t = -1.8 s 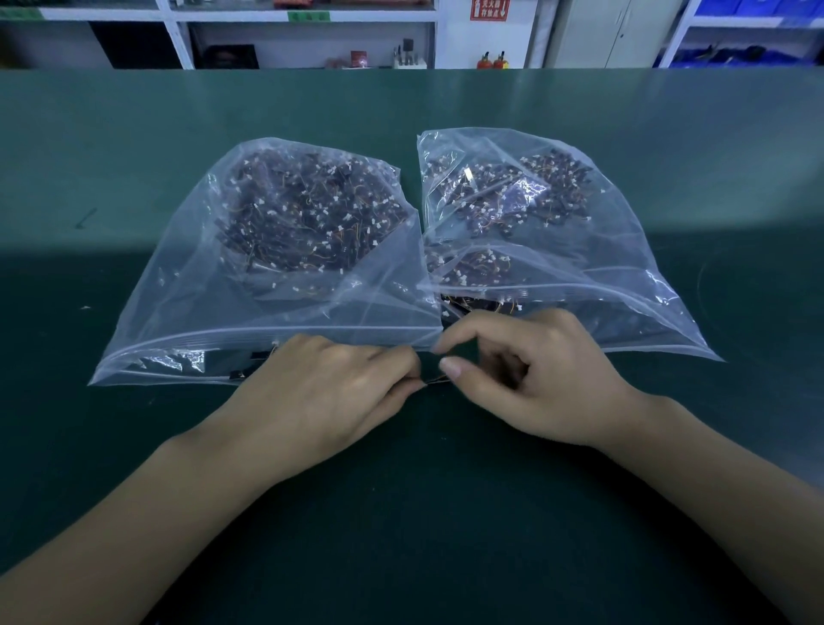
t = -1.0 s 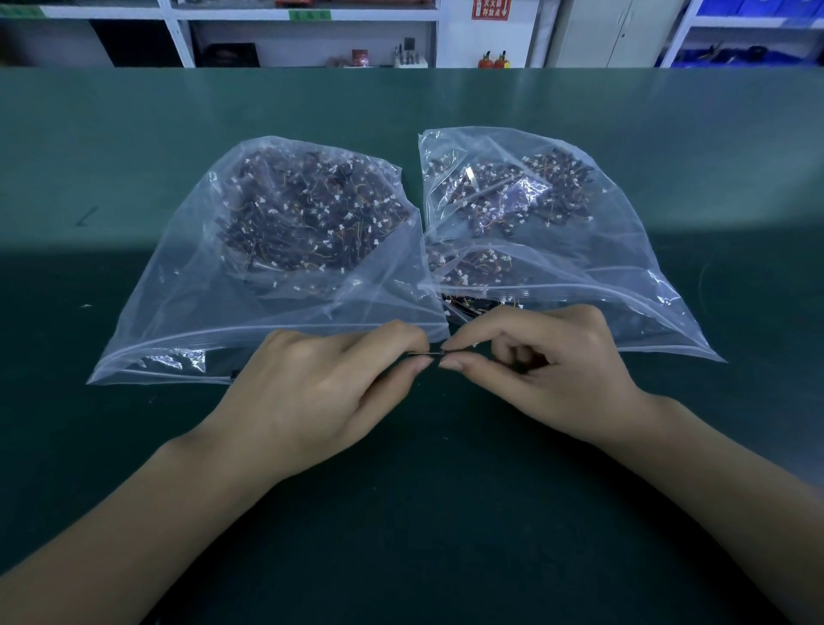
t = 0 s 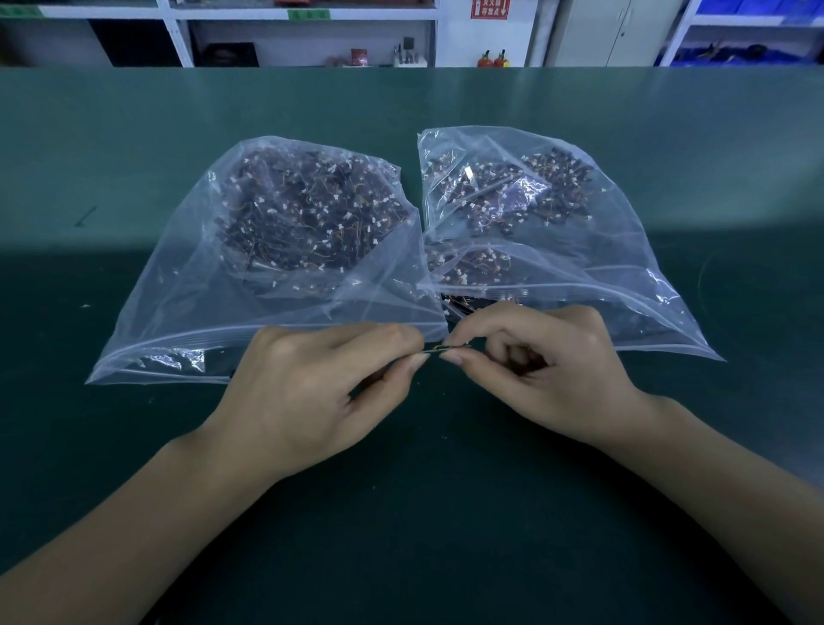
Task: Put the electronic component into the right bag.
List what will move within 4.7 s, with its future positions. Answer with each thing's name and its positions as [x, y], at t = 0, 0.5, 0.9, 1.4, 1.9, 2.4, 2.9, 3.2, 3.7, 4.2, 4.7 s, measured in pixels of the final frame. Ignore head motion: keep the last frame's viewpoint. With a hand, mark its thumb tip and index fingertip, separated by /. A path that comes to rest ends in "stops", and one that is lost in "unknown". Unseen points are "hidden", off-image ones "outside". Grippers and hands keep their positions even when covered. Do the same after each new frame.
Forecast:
small black circuit strip with wired connector: [436, 349] [463, 313] [478, 300] hidden hidden hidden hidden hidden hidden hidden hidden
small black circuit strip with wired connector: hidden hidden hidden hidden hidden [328, 295] [385, 344] [407, 359] [423, 350] [425, 349] [430, 346]
left hand: [404, 340]/[404, 353] [406, 337]/[386, 342] [387, 316]/[322, 376] [359, 307]/[323, 337] [322, 308]/[311, 319] [317, 307]/[324, 298] [400, 340]/[395, 329] [420, 359]/[400, 343] [408, 342]/[397, 341] [411, 342]/[397, 343] [423, 355]/[400, 340]
right hand: [455, 339]/[458, 335] [477, 325]/[490, 327] [499, 325]/[508, 319] [508, 312]/[480, 312] [503, 314]/[477, 322] [499, 311]/[473, 321] [483, 324]/[471, 318] [447, 347]/[440, 334] [450, 336]/[452, 326] [453, 338]/[455, 333] [456, 351]/[463, 350]

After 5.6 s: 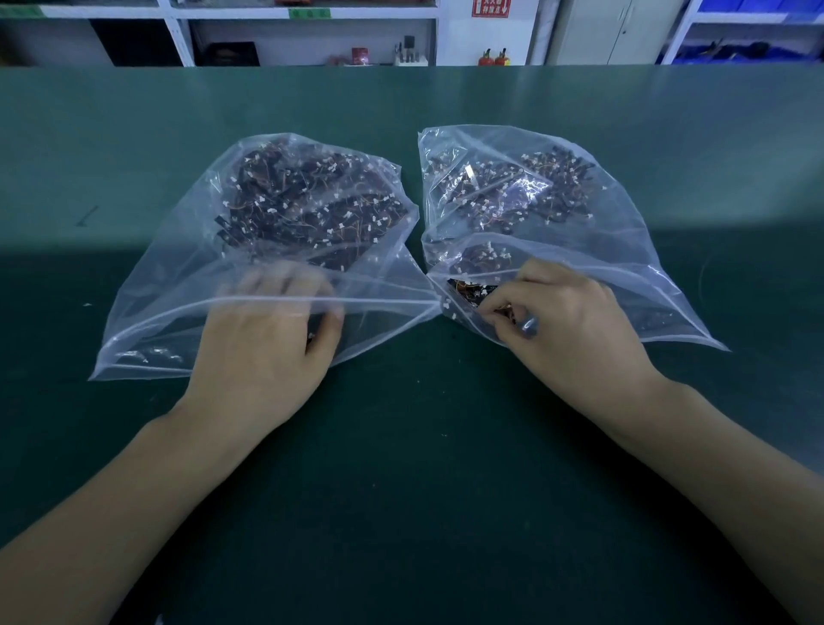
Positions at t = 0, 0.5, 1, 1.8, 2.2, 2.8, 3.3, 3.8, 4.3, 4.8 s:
small black circuit strip with wired connector: hidden hidden hidden [422, 353] [435, 344] [430, 343] [432, 345] [439, 330] [482, 273] [475, 290]
right hand: [500, 317]/[487, 316] [499, 328]/[472, 330] [499, 320]/[476, 324] [439, 353]/[429, 320] [454, 337]/[447, 324] [456, 336]/[458, 328] [454, 338]/[458, 333] [479, 322]/[478, 329] [508, 275]/[524, 286] [498, 304]/[509, 306]

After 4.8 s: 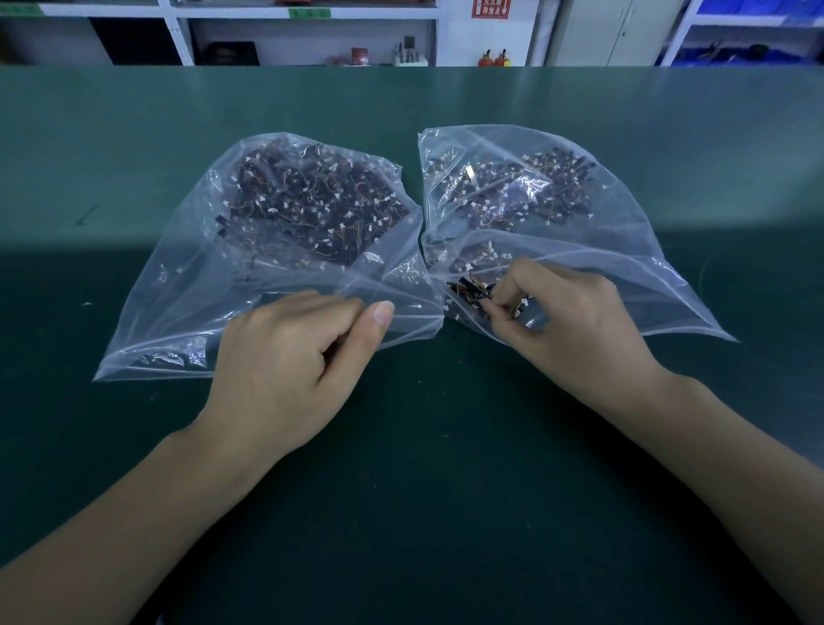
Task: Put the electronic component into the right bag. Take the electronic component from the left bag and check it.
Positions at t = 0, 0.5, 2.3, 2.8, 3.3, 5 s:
small black circuit strip with wired connector: [476, 290] [495, 303] hidden hidden hidden hidden
right hand: [500, 304]/[511, 306] [502, 309]/[508, 291] [493, 320]/[459, 319] [488, 325]/[455, 329] [486, 326]/[455, 331] [437, 371]/[430, 335]

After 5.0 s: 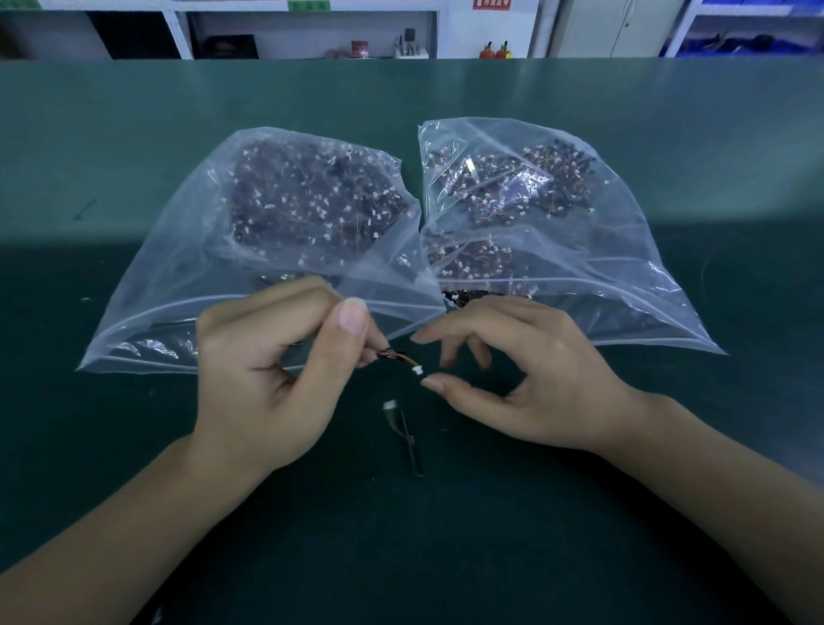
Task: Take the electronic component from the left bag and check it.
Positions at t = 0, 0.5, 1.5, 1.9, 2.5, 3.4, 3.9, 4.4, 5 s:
small black circuit strip with wired connector: [391, 354] [425, 341] [435, 331] [435, 333] [450, 310] [504, 299] hidden hidden hidden
small black circuit strip with wired connector: [407, 439] [407, 439] [407, 439] [407, 439] [407, 439] [420, 432] [427, 376] [430, 373] [438, 328]
left hand: [349, 290]/[376, 352] [383, 307]/[402, 331] [411, 334]/[399, 336] [411, 335]/[399, 337] [423, 339]/[400, 303] [445, 428]/[425, 419] [428, 355]/[419, 359] [430, 352]/[426, 348] [405, 322]/[397, 329]
right hand: [435, 365]/[429, 329] [442, 339]/[436, 330] [451, 330]/[456, 327] [446, 331]/[455, 330] [466, 314]/[481, 314] [502, 305]/[486, 298] [486, 330]/[461, 321] [446, 350]/[441, 331] [455, 330]/[461, 323]

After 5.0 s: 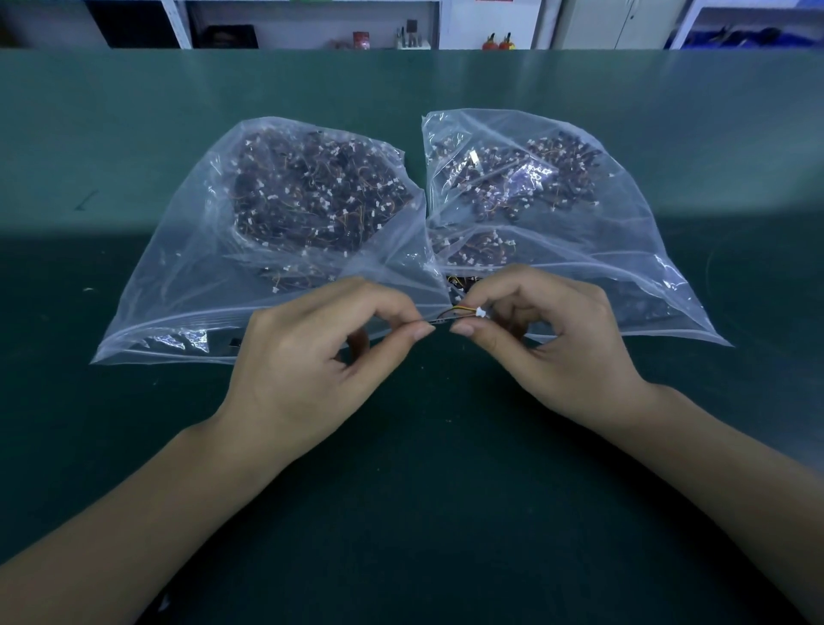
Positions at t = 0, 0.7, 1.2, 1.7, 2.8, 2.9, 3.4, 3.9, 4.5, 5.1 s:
small black circuit strip with wired connector: [445, 317] [446, 325] [445, 324] [482, 302] [513, 292] hidden hidden hidden hidden hidden
left hand: [410, 313]/[402, 320] [419, 322]/[407, 326] [416, 319]/[407, 323] [408, 305]/[399, 313] [370, 279]/[325, 342] [368, 280]/[330, 327] [336, 300]/[312, 278] [320, 303]/[331, 280] [309, 295]/[322, 286] [304, 294]/[313, 282]
right hand: [460, 321]/[466, 314] [458, 323]/[464, 320] [457, 321]/[462, 317] [495, 308]/[512, 309] [501, 303]/[496, 290] [500, 299]/[493, 287] [510, 297]/[499, 295] [504, 292]/[488, 292] [498, 291]/[485, 288] [495, 293]/[482, 291]

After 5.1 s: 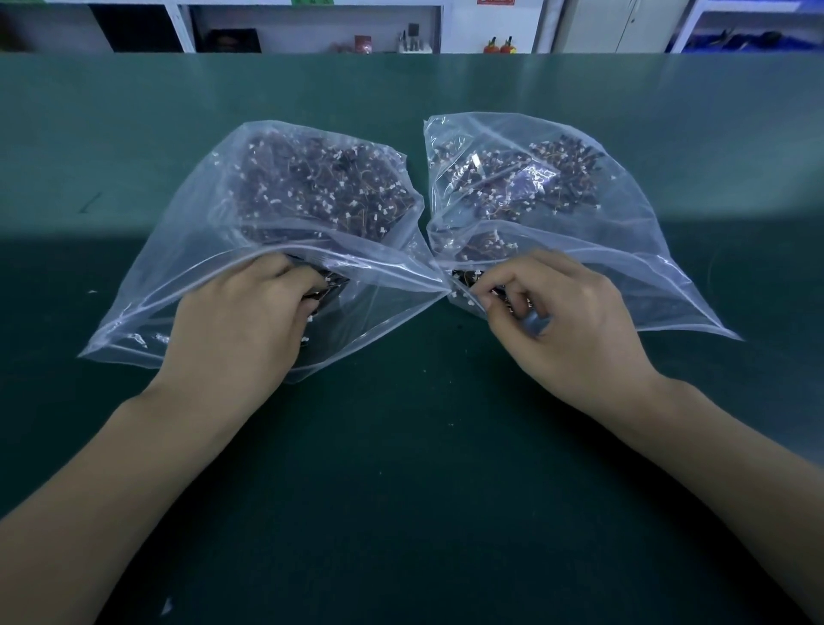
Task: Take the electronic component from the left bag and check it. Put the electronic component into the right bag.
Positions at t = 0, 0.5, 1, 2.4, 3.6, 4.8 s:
small black circuit strip with wired connector: [324, 286] [363, 290] [441, 348] [442, 326] [442, 329] [507, 293]
small black circuit strip with wired connector: hidden [329, 308] [400, 347] [368, 343] [373, 343] [364, 344]
left hand: [307, 297]/[316, 285] [343, 280]/[353, 286] [425, 339]/[434, 327] [414, 331]/[412, 324] stops
right hand: [497, 296]/[485, 294] [496, 297]/[483, 292] [449, 345]/[444, 308] [469, 314]/[463, 312] [465, 322]/[462, 322] [516, 295]/[525, 298]

